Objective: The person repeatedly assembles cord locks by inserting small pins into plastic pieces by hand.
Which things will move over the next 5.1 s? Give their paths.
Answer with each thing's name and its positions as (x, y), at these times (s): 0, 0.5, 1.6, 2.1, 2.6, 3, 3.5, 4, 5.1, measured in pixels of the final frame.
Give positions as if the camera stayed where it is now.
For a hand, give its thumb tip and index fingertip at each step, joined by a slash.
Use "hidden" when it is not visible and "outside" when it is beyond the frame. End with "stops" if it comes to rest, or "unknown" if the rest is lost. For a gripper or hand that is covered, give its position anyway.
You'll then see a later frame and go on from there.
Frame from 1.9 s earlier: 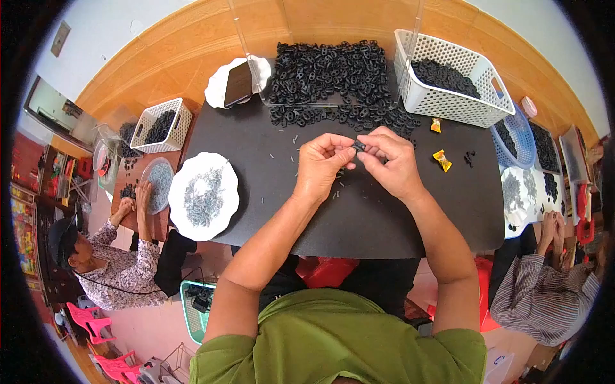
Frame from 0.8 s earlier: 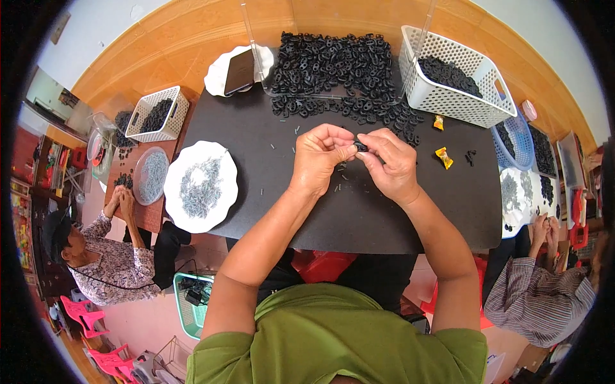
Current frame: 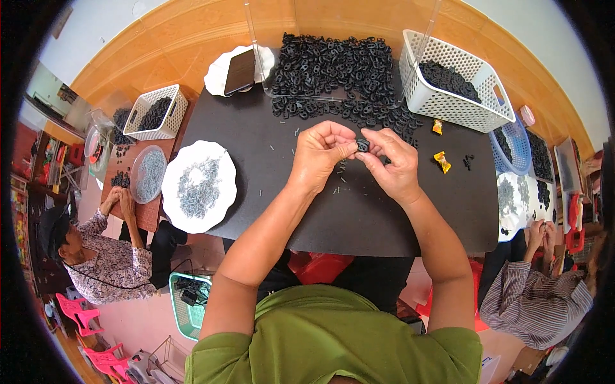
black plastic cord lock: hidden (340, 132) (340, 132) (340, 132) hidden hidden hidden hidden (357, 127)
small metal spring pin: hidden hidden hidden hidden hidden (359, 140) (361, 141) (355, 142) (374, 130)
left hand: (355, 145)/(352, 136) (318, 116)/(318, 117) (319, 116)/(319, 118) (325, 134)/(324, 129) (347, 139)/(346, 134) (357, 144)/(359, 142) (358, 142)/(358, 144) (351, 145)/(350, 147) (354, 129)/(356, 122)
right hand: (364, 154)/(364, 131) (448, 85)/(455, 72) (354, 117)/(361, 117) (372, 135)/(376, 135) (369, 137)/(368, 131) (366, 141)/(365, 139) (366, 142)/(366, 140) (359, 144)/(362, 146) (381, 128)/(381, 127)

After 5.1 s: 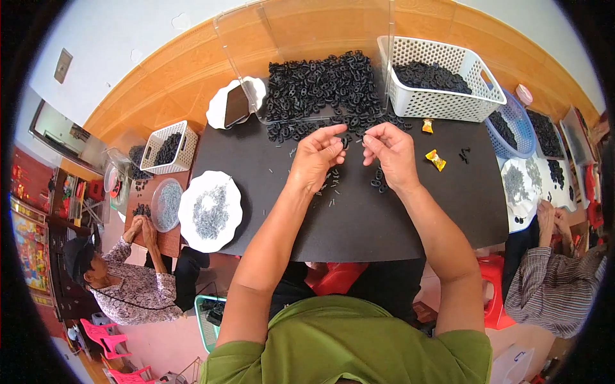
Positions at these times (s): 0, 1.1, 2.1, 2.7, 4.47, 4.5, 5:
black plastic cord lock: (345, 141) (356, 144) (360, 146) (356, 144) (388, 107) (401, 89) hidden
left hand: (341, 143)/(343, 136) (352, 147)/(354, 142) (353, 145)/(357, 145) (350, 144)/(353, 145) (332, 132)/(340, 133) (327, 130)/(334, 130) (297, 120)/(303, 121)
right hand: (366, 138)/(365, 137) (371, 138)/(372, 138) (367, 143)/(366, 140) (360, 150)/(361, 140) (392, 113)/(394, 98) (403, 100)/(405, 85) (364, 139)/(362, 134)

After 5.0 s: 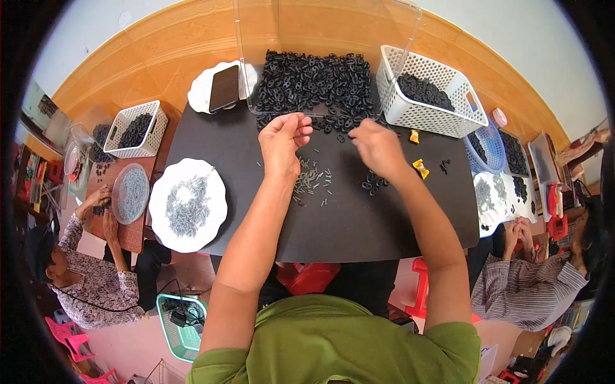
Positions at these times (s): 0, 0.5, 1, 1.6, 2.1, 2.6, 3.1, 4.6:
small metal spring pin: hidden hidden hidden hidden (352, 146) (348, 144) (371, 130) (359, 148)
left hand: (295, 114)/(301, 115) (285, 110)/(291, 111) (311, 151)/(312, 146) (349, 149)/(350, 145) (349, 147)/(350, 150) (331, 142)/(332, 132) (324, 132)/(319, 123) (344, 154)/(349, 146)
right hand: (357, 141)/(356, 136) (342, 144)/(347, 139) (359, 140)/(358, 139) (359, 145)/(358, 146) (357, 146)/(359, 148) (353, 144)/(355, 146) (377, 125)/(374, 131) (365, 147)/(367, 149)

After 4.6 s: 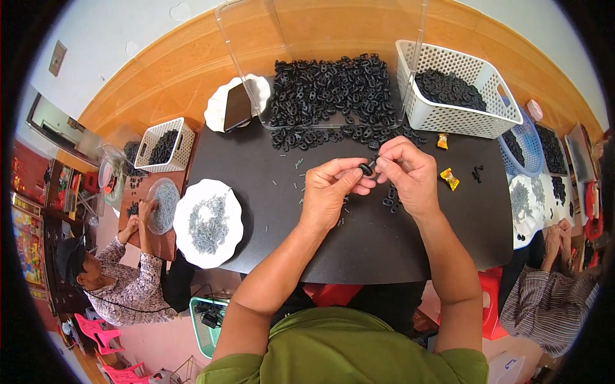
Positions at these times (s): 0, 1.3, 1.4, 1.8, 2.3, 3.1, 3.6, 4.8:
left hand: (359, 170)/(364, 161) (356, 168)/(359, 162) (355, 167)/(357, 161) (352, 168)/(354, 162) (353, 169)/(354, 164) (298, 138)/(301, 135) (292, 137)/(295, 133) (333, 179)/(329, 175)
right hand: (380, 162)/(382, 164) (368, 177)/(364, 156) (366, 177)/(364, 156) (365, 176)/(362, 159) (362, 178)/(359, 164) (388, 119)/(385, 114) (345, 137)/(347, 132) (366, 170)/(365, 162)

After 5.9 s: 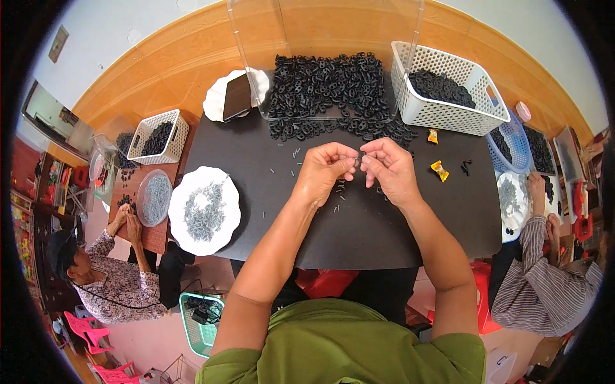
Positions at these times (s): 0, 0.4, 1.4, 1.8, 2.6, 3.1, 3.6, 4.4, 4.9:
black plastic cord lock: hidden hidden hidden hidden hidden hidden (376, 190) (359, 150) (365, 153)
small metal spring pin: (357, 161) (358, 159) (393, 128) (404, 122) (406, 122) (398, 123) (396, 125) (372, 152) (374, 149)
left hand: (354, 160)/(356, 155) (355, 160)/(356, 162) (337, 148)/(340, 145) (366, 145)/(366, 140) (371, 150)/(372, 147) (380, 190)/(371, 180) (371, 192)/(373, 182) (354, 152)/(357, 152) (360, 156)/(362, 154)
right hand: (365, 159)/(363, 152) (365, 163)/(362, 157) (398, 132)/(396, 125) (409, 124)/(407, 121) (412, 122)/(409, 126) (402, 127)/(400, 127) (398, 130)/(397, 129) (380, 151)/(379, 152) (379, 149)/(379, 151)

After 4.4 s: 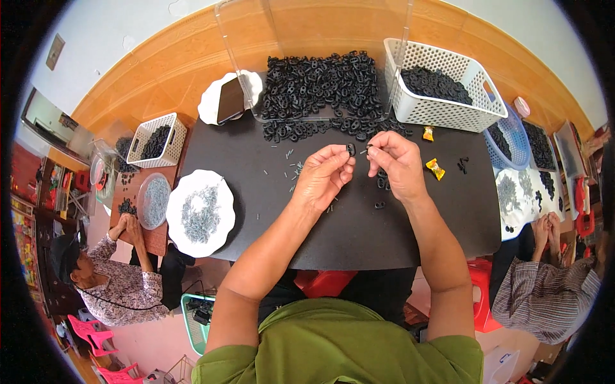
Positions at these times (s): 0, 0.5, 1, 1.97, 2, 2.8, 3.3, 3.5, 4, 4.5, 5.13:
black plastic cord lock: (351, 150) (356, 153) (358, 153) (358, 155) (358, 155) (355, 160) (355, 157) (371, 144) hidden hidden hidden
left hand: (345, 152)/(348, 152) (351, 157)/(354, 154) (353, 156)/(355, 153) (351, 154)/(359, 158) (350, 154)/(358, 158) (350, 160)/(356, 162) (348, 157)/(356, 158) (347, 151)/(355, 153) (297, 126)/(305, 128) stops
right hand: (371, 151)/(370, 152) (370, 148)/(371, 151) (371, 150)/(370, 152) (361, 161)/(361, 149) (360, 163)/(360, 149) (359, 169)/(357, 153) (358, 165)/(357, 146) (370, 152)/(373, 134) (423, 103)/(424, 98) (384, 183)/(383, 174) (396, 137)/(397, 135)

